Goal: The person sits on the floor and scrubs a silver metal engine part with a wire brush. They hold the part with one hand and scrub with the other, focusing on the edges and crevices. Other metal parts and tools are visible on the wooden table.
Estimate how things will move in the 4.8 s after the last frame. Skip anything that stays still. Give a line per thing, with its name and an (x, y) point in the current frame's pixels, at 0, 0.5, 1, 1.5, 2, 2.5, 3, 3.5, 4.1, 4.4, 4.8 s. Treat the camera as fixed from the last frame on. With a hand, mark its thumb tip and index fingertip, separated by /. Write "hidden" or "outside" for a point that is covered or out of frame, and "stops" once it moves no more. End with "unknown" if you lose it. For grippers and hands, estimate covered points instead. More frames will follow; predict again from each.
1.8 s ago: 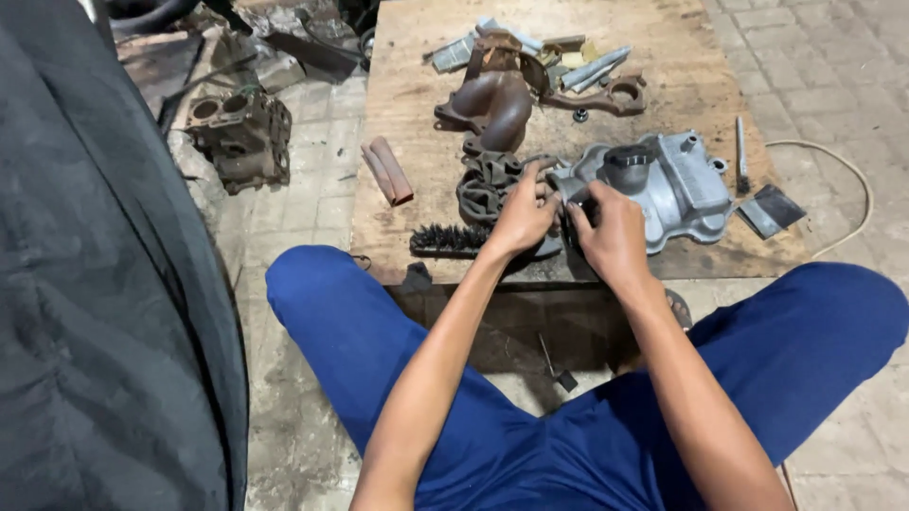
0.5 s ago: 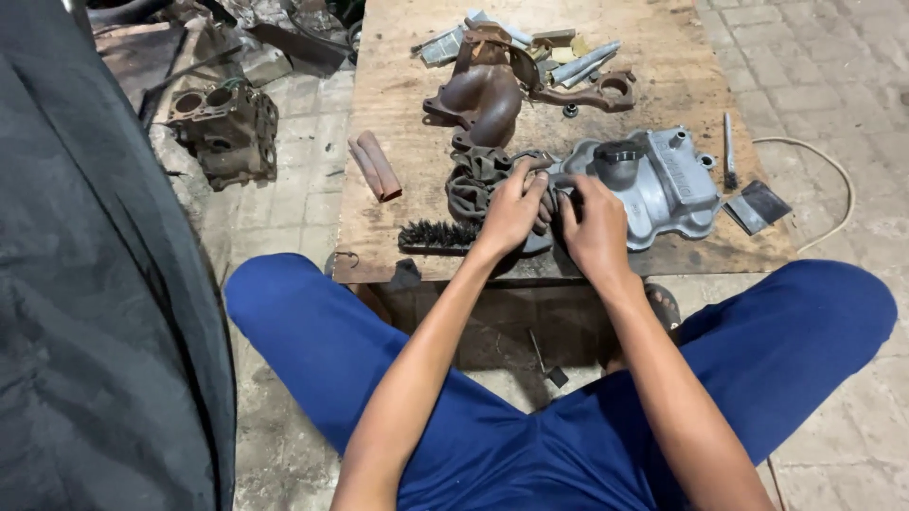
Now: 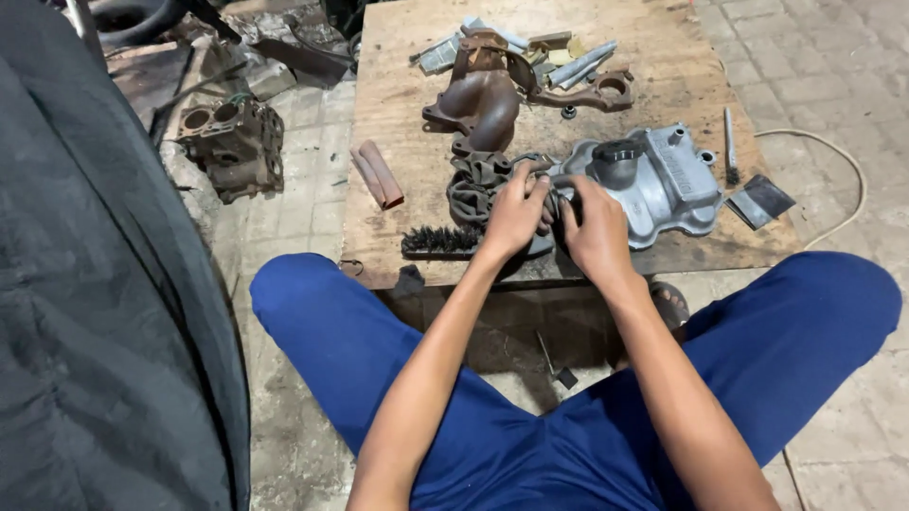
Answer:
small dark piece of sandpaper: (571, 203) (562, 204) (572, 195) (571, 197) (572, 198) (587, 196) (588, 215) (591, 193) (581, 205) (574, 196) (572, 189)
left hand: (544, 181)/(551, 170) (544, 180)/(541, 168) (544, 186)/(549, 171) (543, 189)/(552, 167) (542, 191)/(552, 168) (543, 191)/(551, 167) (545, 188)/(552, 166) (556, 192)/(564, 180) (549, 191)/(567, 182) (552, 192)/(562, 170) (552, 193)/(559, 169)
right hand: (563, 203)/(561, 184) (559, 208)/(557, 194) (564, 198)/(561, 188) (563, 196)/(565, 187) (564, 200)/(565, 188) (581, 208)/(581, 190) (579, 228)/(579, 207) (589, 200)/(582, 186) (568, 216)/(568, 202) (564, 208)/(565, 195) (563, 200)/(563, 187)

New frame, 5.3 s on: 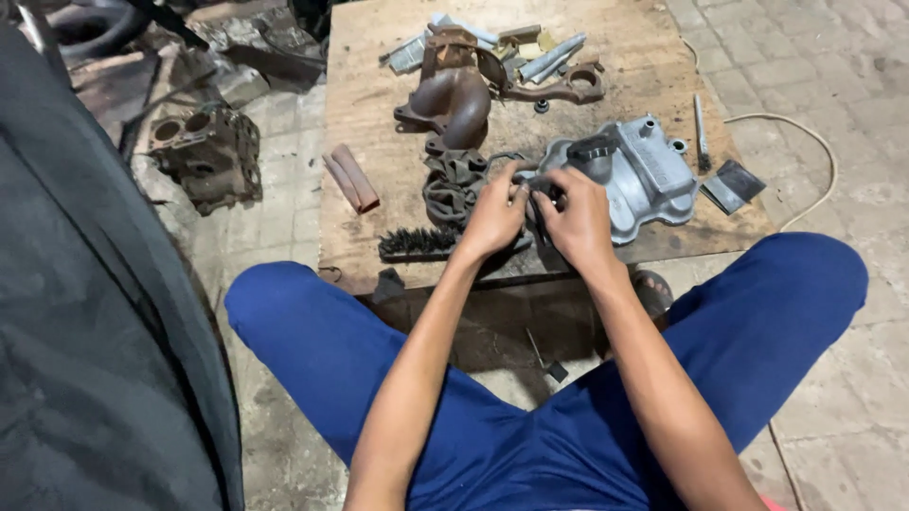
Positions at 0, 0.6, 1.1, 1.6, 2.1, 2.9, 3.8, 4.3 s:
small dark piece of sandpaper: (547, 189) (564, 190) (554, 194) (553, 190) (552, 190) (554, 205) stops
right hand: (537, 199)/(538, 185) (556, 202)/(559, 185) (543, 202)/(545, 188) (543, 197)/(547, 185) (542, 198)/(544, 185) (544, 214)/(546, 204) stops

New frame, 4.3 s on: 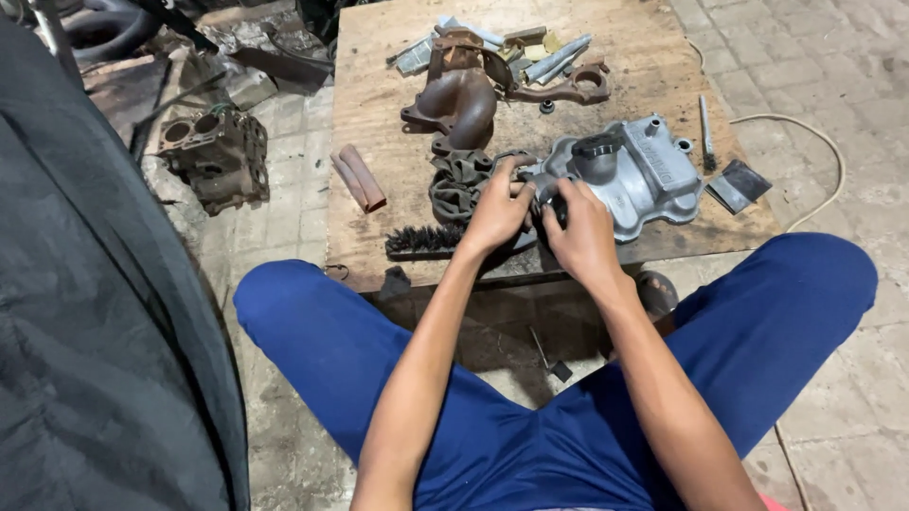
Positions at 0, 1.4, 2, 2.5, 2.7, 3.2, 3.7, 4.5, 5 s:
small dark piece of sandpaper: (558, 207) (559, 199) (563, 215) (558, 216) (554, 227) (553, 207) (555, 210) (563, 219) (560, 201)
right hand: (548, 209)/(550, 197) (545, 205)/(553, 185) (550, 219)/(549, 204) (545, 232)/(544, 208) (534, 255)/(544, 215) (532, 252)/(544, 205) (565, 240)/(557, 219) (565, 236)/(563, 218) (553, 220)/(549, 202)

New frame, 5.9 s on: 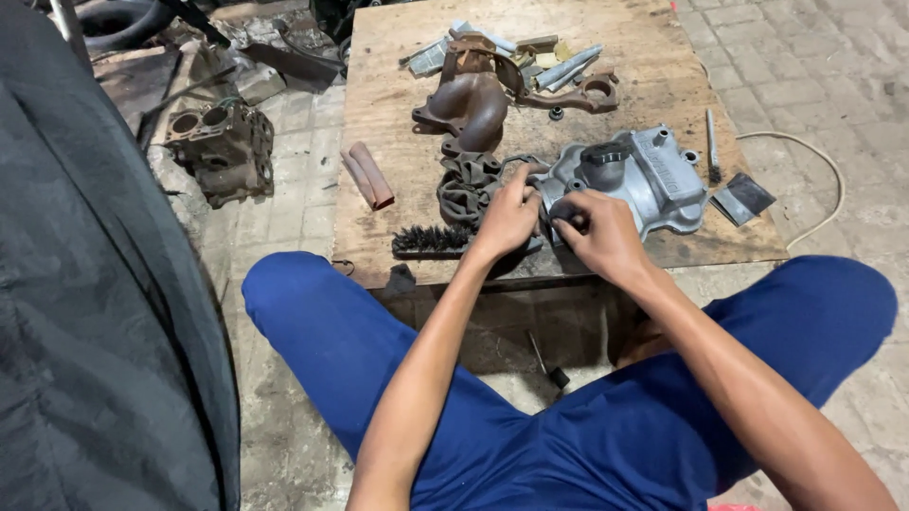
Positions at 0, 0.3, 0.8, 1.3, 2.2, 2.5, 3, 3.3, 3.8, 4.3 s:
small dark piece of sandpaper: (565, 212) (558, 190) (567, 206) (562, 212) (553, 193) (563, 199) (557, 193) (563, 210) (555, 189) (557, 194)
left hand: (539, 198)/(553, 173) (533, 191)/(548, 171) (532, 192)/(546, 174) (531, 192)/(546, 173) (534, 181)/(547, 172) (536, 177)/(549, 172) (538, 179)/(549, 175) stops
right hand: (561, 226)/(556, 211) (553, 206)/(555, 192) (555, 214)/(562, 205) (558, 220)/(562, 210) (548, 202)/(553, 193) (557, 209)/(563, 198) (551, 201)/(556, 194) (562, 220)/(566, 212) (550, 199)/(553, 191) (551, 207)/(558, 198)

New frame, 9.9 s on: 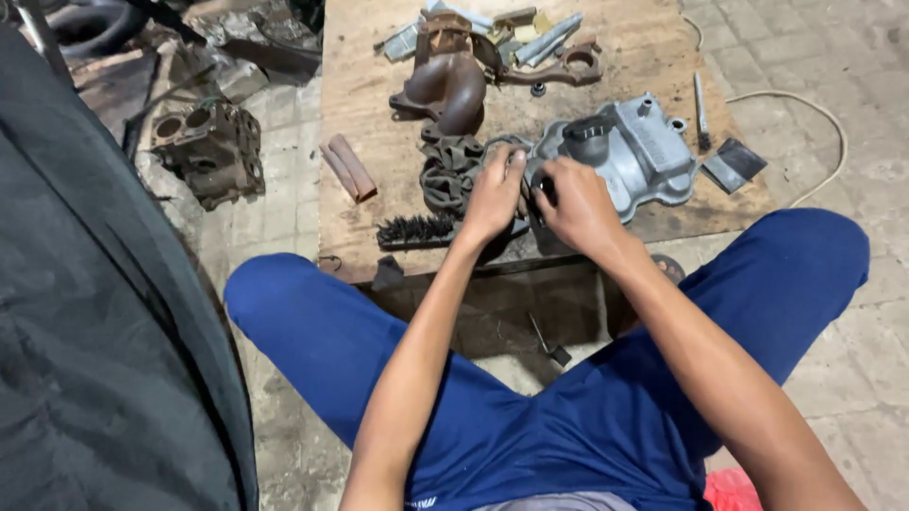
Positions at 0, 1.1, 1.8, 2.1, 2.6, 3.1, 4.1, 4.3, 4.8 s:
small dark piece of sandpaper: (544, 186) (565, 167) (561, 176) (561, 176) (554, 192) (553, 189) (556, 194) (545, 171) (545, 178)
right hand: (540, 193)/(546, 184) (554, 177)/(556, 165) (558, 196)/(559, 175) (559, 197)/(557, 171) (544, 200)/(550, 194) (545, 203)/(552, 196) (547, 207)/(554, 197) (541, 183)/(548, 175) (538, 187)/(547, 179)

